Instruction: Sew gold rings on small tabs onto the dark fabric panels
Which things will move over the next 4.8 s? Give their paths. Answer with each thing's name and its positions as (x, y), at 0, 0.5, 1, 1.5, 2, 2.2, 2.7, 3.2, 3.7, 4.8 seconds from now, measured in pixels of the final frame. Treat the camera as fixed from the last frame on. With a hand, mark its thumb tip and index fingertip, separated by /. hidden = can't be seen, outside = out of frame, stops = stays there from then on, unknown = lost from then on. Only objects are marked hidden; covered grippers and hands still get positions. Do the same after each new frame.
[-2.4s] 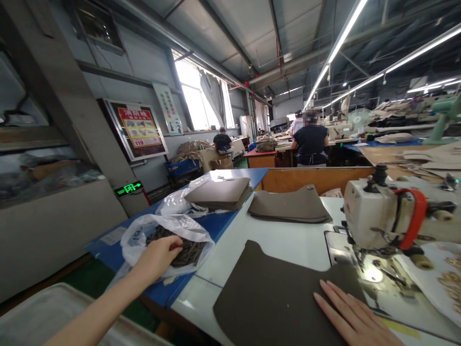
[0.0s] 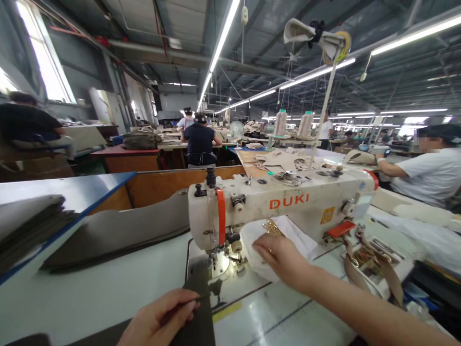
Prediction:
small dark fabric tab: hidden hidden (206, 294) (207, 307) (205, 300) (206, 301) (206, 309) (203, 309) (200, 313) (197, 310)
gold ring: hidden hidden (259, 230) (213, 305) (212, 296) (211, 299) (209, 305) (206, 310) (201, 312) (194, 311)

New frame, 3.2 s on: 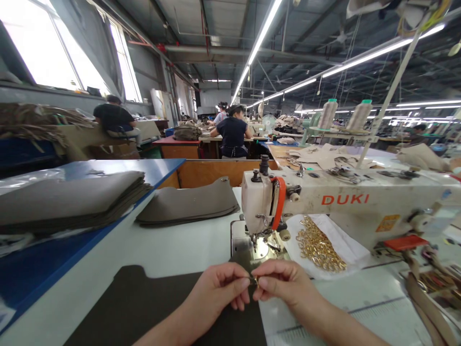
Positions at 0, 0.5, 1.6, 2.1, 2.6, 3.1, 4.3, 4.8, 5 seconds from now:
small dark fabric tab: (252, 279) (249, 281) (244, 278) (248, 277) (246, 279) (251, 283) (251, 267) stops
gold ring: (256, 280) (250, 281) (242, 278) (245, 277) (241, 279) (246, 283) hidden hidden hidden
left hand: (253, 282)/(250, 292) (252, 276)/(245, 282) (244, 282)/(237, 283) (250, 284)/(240, 280) (242, 285)/(238, 281) (243, 286)/(243, 283) (247, 268)/(250, 281) stops
right hand: (258, 284)/(254, 277) (248, 282)/(253, 279) (244, 288)/(247, 282) (255, 282)/(257, 288) (252, 283)/(250, 278) (258, 286)/(258, 295) (254, 267)/(254, 275) (259, 275)/(258, 282) (259, 275)/(259, 283)

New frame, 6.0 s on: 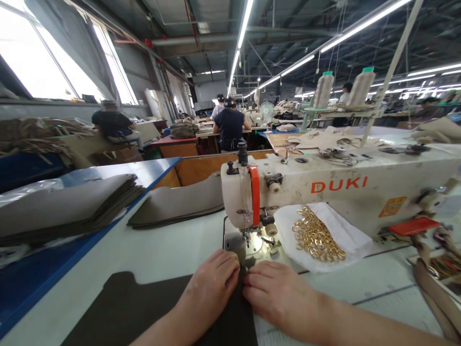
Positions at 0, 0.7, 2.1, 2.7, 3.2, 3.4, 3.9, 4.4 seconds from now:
dark fabric panel: (160, 312) (160, 312) (173, 290) (181, 276) (181, 276) (179, 280) (178, 280) (180, 273)
small dark fabric tab: (241, 270) (242, 269) (247, 251) (247, 241) stops
left hand: (236, 264)/(241, 276) (240, 263)/(244, 273) (243, 249)/(250, 254) (245, 237)/(249, 243) (244, 239)/(249, 243) (239, 247)/(248, 244) (236, 254)/(248, 247) (237, 251)/(247, 245)
right hand: (248, 304)/(247, 301) (246, 304)/(245, 301) (254, 273)/(252, 271) (255, 262)/(252, 261) (254, 262)/(253, 262) (252, 270)/(251, 269) (252, 275)/(250, 273) (251, 271)/(251, 271)

